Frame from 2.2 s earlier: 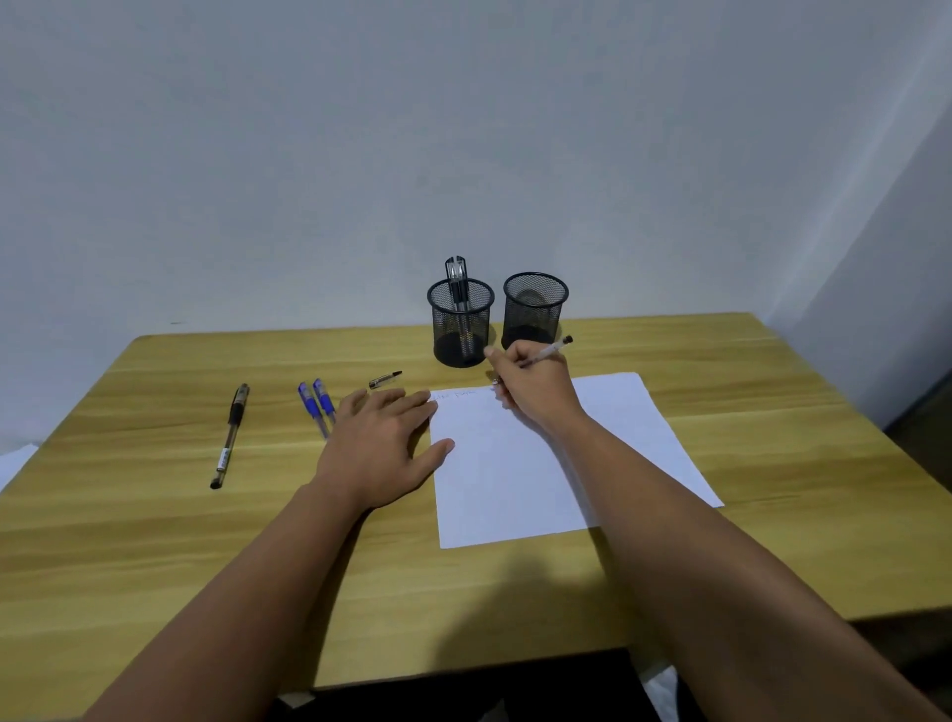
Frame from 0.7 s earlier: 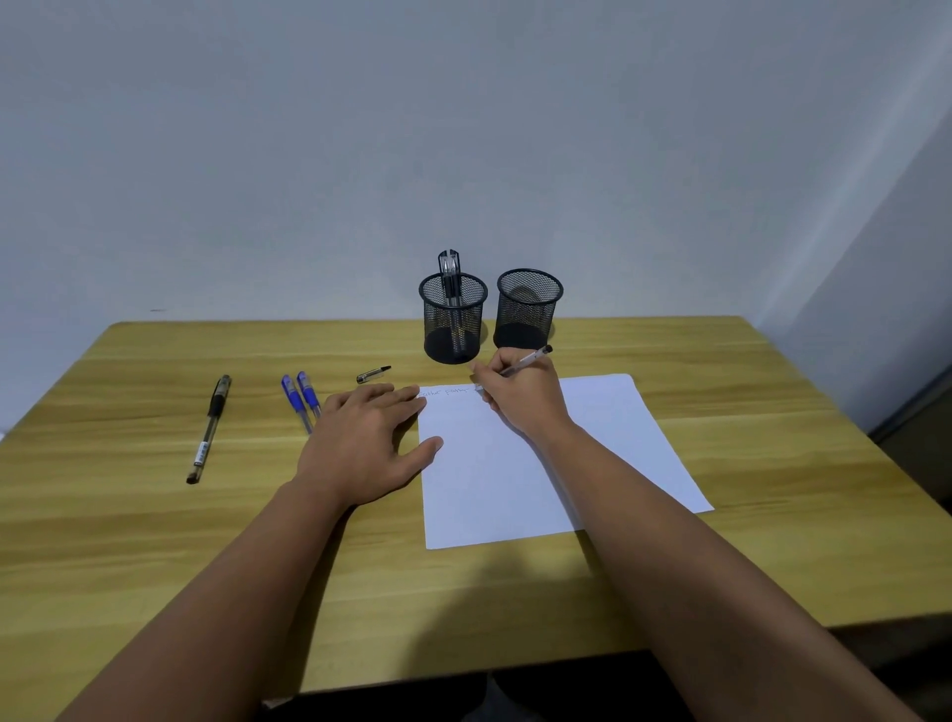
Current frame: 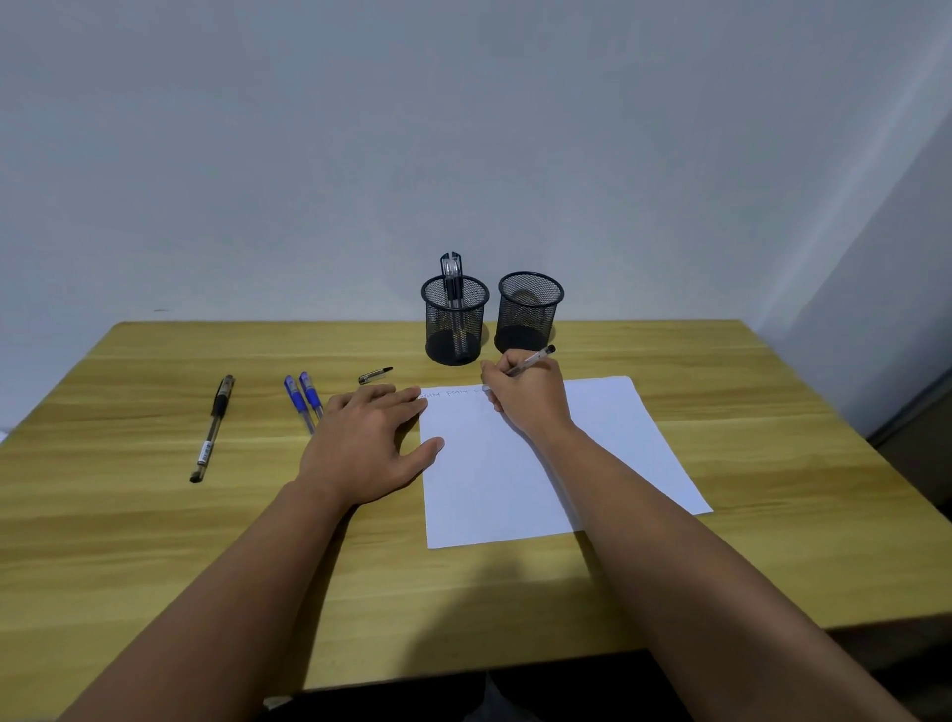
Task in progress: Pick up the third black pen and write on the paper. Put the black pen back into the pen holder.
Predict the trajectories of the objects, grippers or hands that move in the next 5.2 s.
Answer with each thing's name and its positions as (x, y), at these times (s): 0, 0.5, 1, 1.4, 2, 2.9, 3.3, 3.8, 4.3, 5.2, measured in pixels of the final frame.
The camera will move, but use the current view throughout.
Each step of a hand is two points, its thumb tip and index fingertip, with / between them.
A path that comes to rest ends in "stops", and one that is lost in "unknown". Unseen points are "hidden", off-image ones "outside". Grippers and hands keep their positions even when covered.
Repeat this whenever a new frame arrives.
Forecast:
black gel pen: (522, 366) (522, 367) (526, 362) (528, 362) (543, 348) (491, 357) (487, 353) (500, 336) (516, 295) (460, 299)
black pen cap: (375, 374) (375, 374) (375, 374) (375, 374) (375, 374) (397, 364) (422, 354) (468, 316) (508, 241) (458, 263)
left hand: (438, 440)/(423, 400) (438, 440)/(423, 401) (437, 440)/(422, 402) (438, 440)/(422, 400) (437, 446)/(418, 413) (383, 366)/(387, 365) (407, 351)/(419, 350) (458, 295)/(468, 312) (448, 271)/(442, 260) (464, 318)/(418, 284)
right hand: (486, 367)/(498, 392) (491, 365)/(505, 391) (494, 363)/(510, 388) (500, 364)/(516, 387) (496, 339)/(509, 358) (480, 354)/(481, 357) (479, 350)/(476, 354) (503, 345)/(501, 345) (515, 306)/(518, 310) (466, 264)/(460, 257)

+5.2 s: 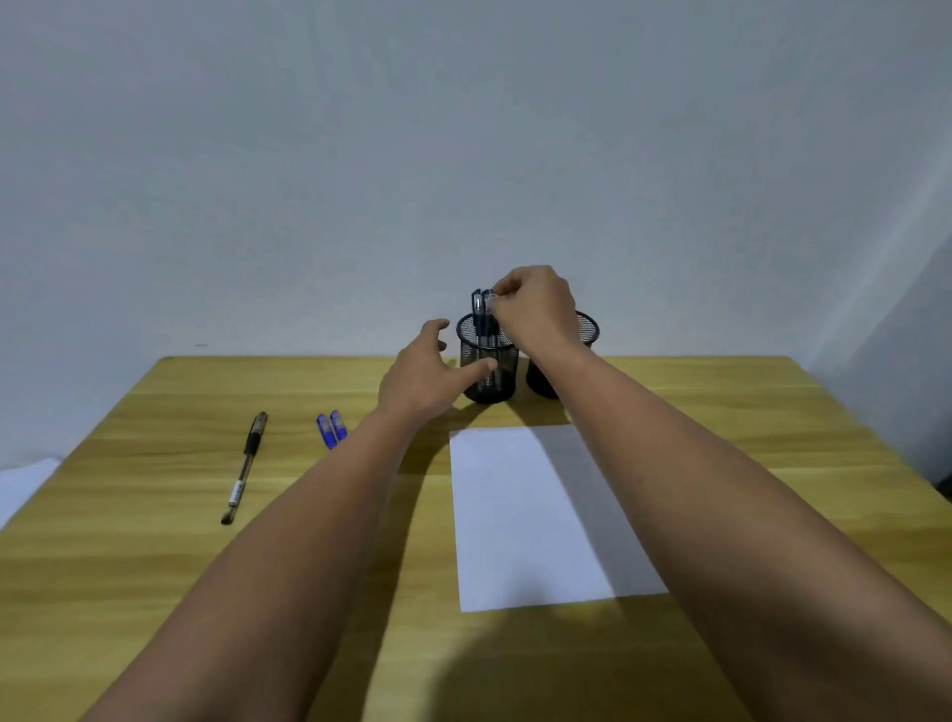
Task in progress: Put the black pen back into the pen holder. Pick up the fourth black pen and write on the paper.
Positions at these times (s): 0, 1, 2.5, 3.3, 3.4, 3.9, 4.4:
black gel pen with white label: hidden (246, 462) (626, 374) (599, 423) (606, 413) (588, 408) (584, 406)
black pen cap: hidden (232, 440) (408, 428) (401, 431) stops
left hand: (496, 359)/(449, 323) (230, 443)/(245, 432) (403, 429)/(393, 428) (478, 489)/(470, 450) (479, 489)/(470, 449) (478, 488)/(467, 447) (479, 492)/(468, 440)
right hand: (498, 303)/(492, 296) (246, 484)/(271, 465) (600, 359)/(595, 378) (576, 403)/(567, 390) (585, 387)/(564, 396) (543, 383)/(556, 423) (549, 405)/(573, 429)

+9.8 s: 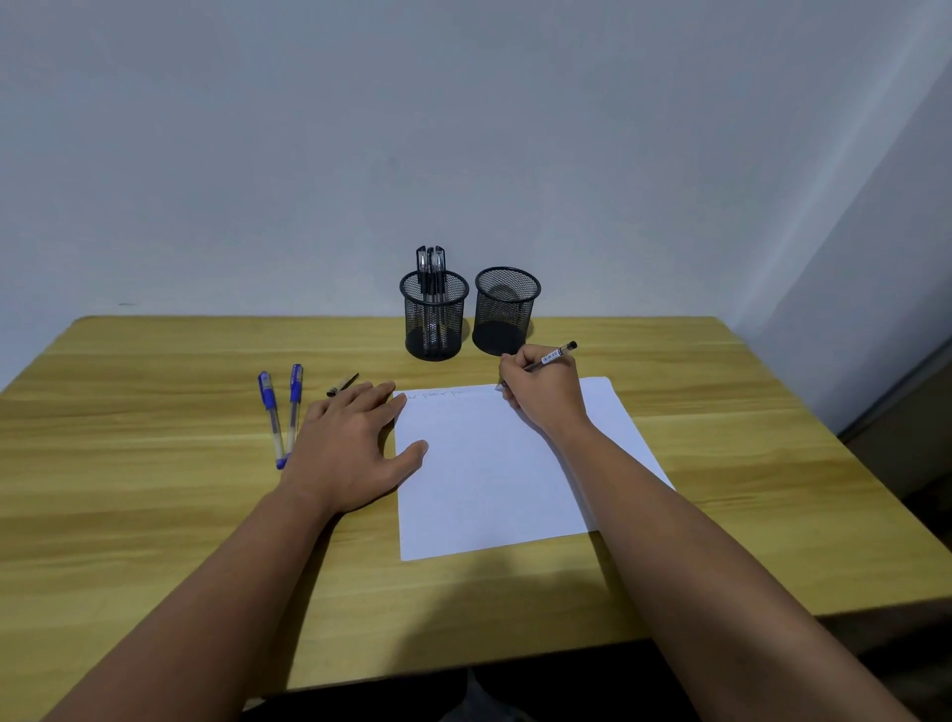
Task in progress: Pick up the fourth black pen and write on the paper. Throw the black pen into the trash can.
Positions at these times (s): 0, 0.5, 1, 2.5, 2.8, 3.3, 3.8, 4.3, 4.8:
black gel pen with white label: (538, 363) (539, 363) (543, 361) (551, 353) (551, 320) (491, 354) (499, 376) (496, 391) (573, 405)
black pen cap: (342, 386) (342, 386) (342, 386) hidden hidden (363, 385) (415, 382) (445, 368) (540, 380)
left hand: (421, 443)/(403, 398) (421, 443)/(402, 395) (422, 442)/(404, 397) (421, 444)/(403, 397) (374, 397)/(365, 371) (354, 380)/(354, 378) (406, 382)/(411, 379) (425, 355)/(439, 339) (526, 376)/(531, 352)
right hand: (505, 363)/(523, 389) (508, 360)/(526, 387) (512, 363)/(529, 386) (518, 350)/(527, 369) (501, 303)/(522, 332) (480, 344)/(483, 353) (492, 373)/(494, 382) (494, 396)/(490, 392) (577, 410)/(570, 416)

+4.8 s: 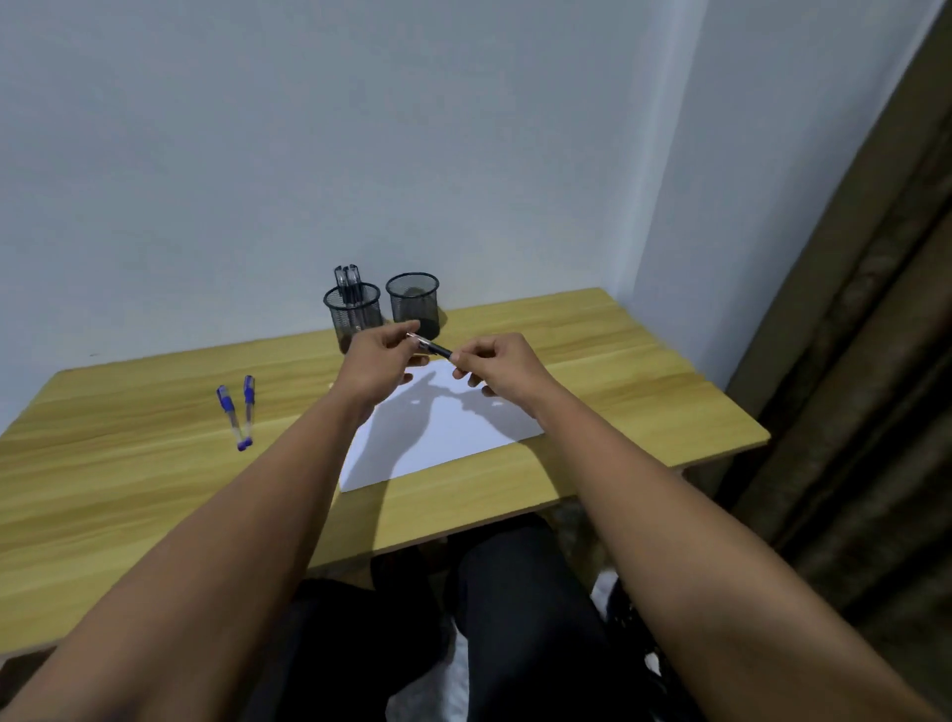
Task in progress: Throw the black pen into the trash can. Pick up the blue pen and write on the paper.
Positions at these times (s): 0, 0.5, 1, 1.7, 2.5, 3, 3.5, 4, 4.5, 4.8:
black gel pen with white label: (455, 357) (765, 378) (779, 564) hidden hidden hidden hidden hidden hidden hidden
black pen cap: (422, 341) (747, 351) (762, 543) hidden hidden hidden hidden hidden hidden hidden
blue gel pen: (248, 409) (248, 409) (248, 409) (248, 409) (248, 409) (245, 398) (305, 345) (401, 327) (488, 316) (488, 322)
blue pen cap: (248, 386) (248, 386) (248, 386) (248, 386) (248, 386) (234, 388) (274, 369) (285, 378) (294, 386) (292, 386)
left hand: (414, 341)/(419, 325) (682, 408)/(657, 391) (711, 425)/(681, 391) (706, 423)/(666, 425) (222, 390)/(227, 375) (209, 406)/(211, 391) (272, 364)/(280, 364) (340, 350)/(332, 390) (286, 387)/(278, 390) (357, 397)/(349, 374)
right hand: (458, 360)/(455, 366) (764, 391)/(761, 392) (774, 555)/(778, 563) (841, 474)/(819, 474) (321, 357)/(325, 371) (254, 403)/(270, 394) (311, 343)/(312, 350) (414, 315)/(401, 325) (478, 305)/(480, 316) (468, 316)/(468, 328)

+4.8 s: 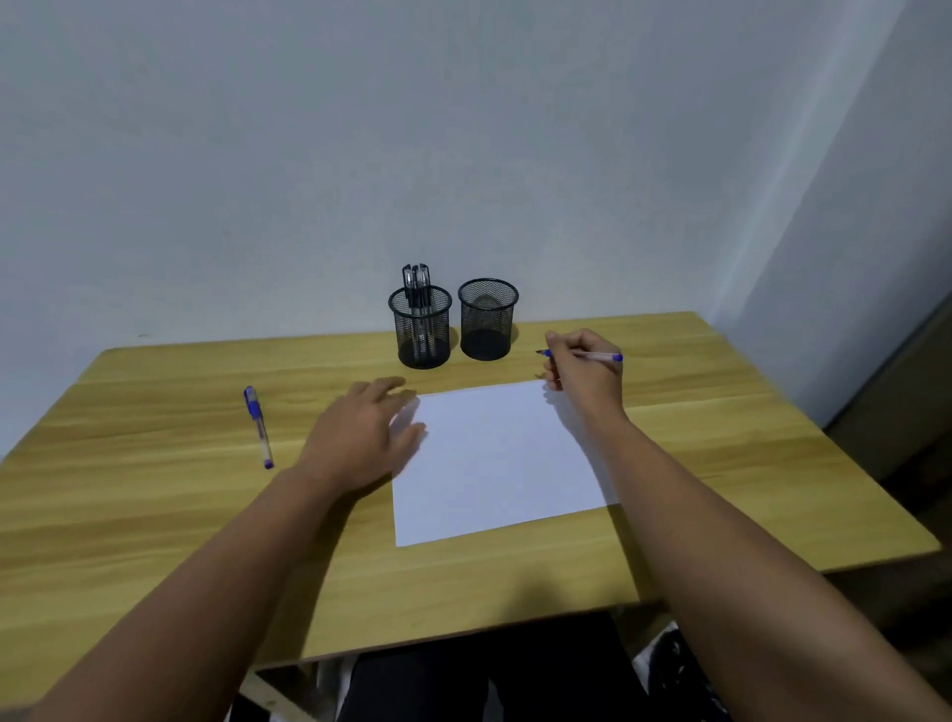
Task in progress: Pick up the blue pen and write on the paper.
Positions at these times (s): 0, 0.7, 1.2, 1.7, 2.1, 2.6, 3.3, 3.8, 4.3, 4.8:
blue gel pen: (582, 354) (566, 366) (560, 368) (551, 364) (544, 366) (544, 366) (549, 363) (551, 362) (553, 361) (559, 340)
right hand: (554, 341)/(553, 356) (527, 354)/(539, 383) (526, 365)/(536, 386) (513, 359)/(527, 381) (506, 368)/(520, 386) (511, 365)/(525, 388) (522, 364)/(535, 389) (523, 367)/(541, 386) (530, 362)/(548, 384) (516, 326)/(533, 347)

